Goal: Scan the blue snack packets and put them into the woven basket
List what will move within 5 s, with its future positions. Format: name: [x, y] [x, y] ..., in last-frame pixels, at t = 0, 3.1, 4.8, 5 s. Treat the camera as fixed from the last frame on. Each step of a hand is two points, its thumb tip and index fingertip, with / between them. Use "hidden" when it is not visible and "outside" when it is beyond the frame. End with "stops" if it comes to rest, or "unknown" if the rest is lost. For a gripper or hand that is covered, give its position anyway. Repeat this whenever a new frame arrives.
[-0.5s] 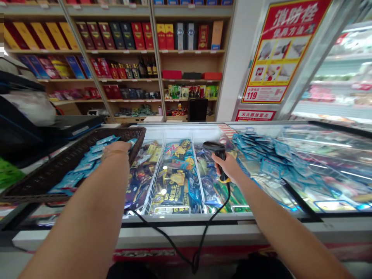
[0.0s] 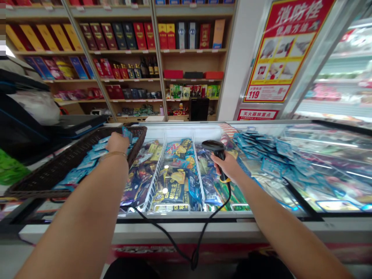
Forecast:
black corded barcode scanner: [218, 153] [214, 144] [212, 153] [212, 152]
blue snack packet: hidden hidden [105, 135] [150, 119]
left hand: [129, 138]/[123, 137] [144, 128]/[143, 124] [118, 131]/[118, 128] [155, 126]/[150, 123]
right hand: [208, 156]/[214, 157] [204, 147]/[211, 148] [204, 157]/[211, 157] [205, 156]/[211, 156]

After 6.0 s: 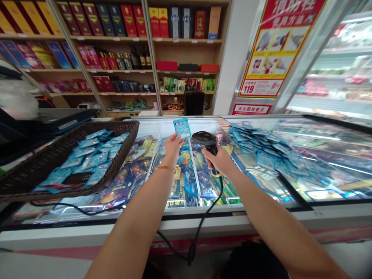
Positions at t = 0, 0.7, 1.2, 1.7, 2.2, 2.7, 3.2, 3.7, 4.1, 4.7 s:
black corded barcode scanner: [209, 145] [216, 143] [301, 135] [299, 140] [224, 137] [214, 148] [212, 149] stops
blue snack packet: [182, 128] [190, 129] [254, 122] [259, 126] hidden hidden hidden hidden hidden hidden
blue snack packet: hidden hidden hidden hidden hidden hidden hidden [172, 129] [179, 134] [180, 133]
left hand: [183, 133]/[180, 135] [191, 134]/[188, 135] [254, 126]/[251, 128] [254, 126]/[253, 128] [171, 124]/[172, 122] unknown
right hand: [201, 150]/[206, 151] [208, 146]/[212, 146] [288, 132]/[290, 137] [285, 137]/[288, 141] [213, 139]/[218, 141] [204, 150]/[209, 151] [203, 152]/[208, 153] [204, 151]/[209, 152] [204, 154]/[207, 155] [203, 155]/[207, 156]

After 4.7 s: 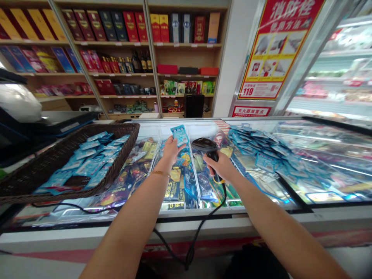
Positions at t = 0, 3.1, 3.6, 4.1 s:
left hand: [179, 137]/[178, 137] [121, 140]/[118, 142] [122, 140]/[113, 139] unknown

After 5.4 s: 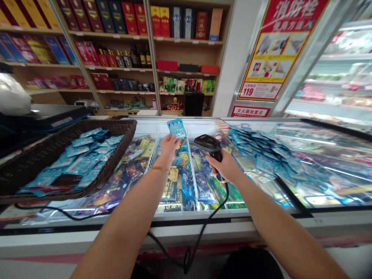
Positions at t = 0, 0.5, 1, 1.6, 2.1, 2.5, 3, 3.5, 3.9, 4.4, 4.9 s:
black corded barcode scanner: [213, 150] [213, 150] [269, 151] [305, 159] [223, 141] [202, 147] [203, 149] [202, 149] [202, 149] [202, 149] [206, 148]
blue snack packet: [177, 129] [179, 130] [217, 142] [267, 158] hidden hidden hidden hidden hidden hidden hidden
blue snack packet: hidden hidden hidden hidden hidden [109, 139] [114, 139] [122, 103] [176, 132] [176, 131] [183, 132]
right hand: [205, 157]/[210, 156] [205, 156]/[210, 156] [258, 153]/[260, 155] [290, 155]/[290, 158] [211, 141]/[218, 143] [192, 149]/[198, 149] [193, 152]/[199, 151] [193, 152]/[198, 152] [193, 152]/[197, 154] [192, 153]/[197, 155] [197, 150]/[202, 151]

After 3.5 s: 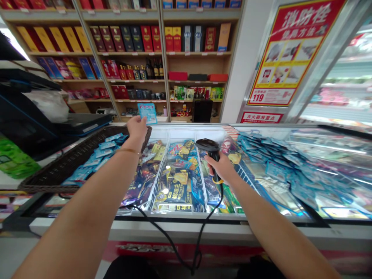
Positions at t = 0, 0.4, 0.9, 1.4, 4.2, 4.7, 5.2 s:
blue snack packet: [148, 114] [190, 137] [190, 137] [195, 137] hidden hidden hidden
left hand: [147, 119]/[148, 122] [187, 139]/[187, 140] [188, 140]/[188, 141] [190, 142]/[190, 143] unknown

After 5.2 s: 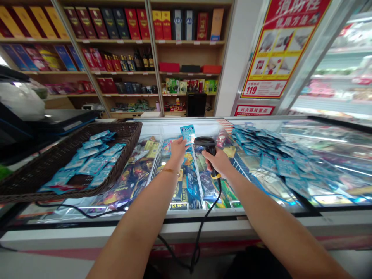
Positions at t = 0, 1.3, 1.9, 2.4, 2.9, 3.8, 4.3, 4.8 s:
black corded barcode scanner: [209, 150] [205, 149] [232, 136] [280, 131] [283, 133] [218, 148] stops
blue snack packet: hidden [175, 132] [207, 114] [251, 125] hidden hidden hidden hidden
right hand: [201, 151]/[207, 154] [198, 154]/[202, 155] [222, 136]/[225, 139] [268, 127]/[270, 131] [274, 127]/[276, 133] [208, 151]/[212, 150] stops

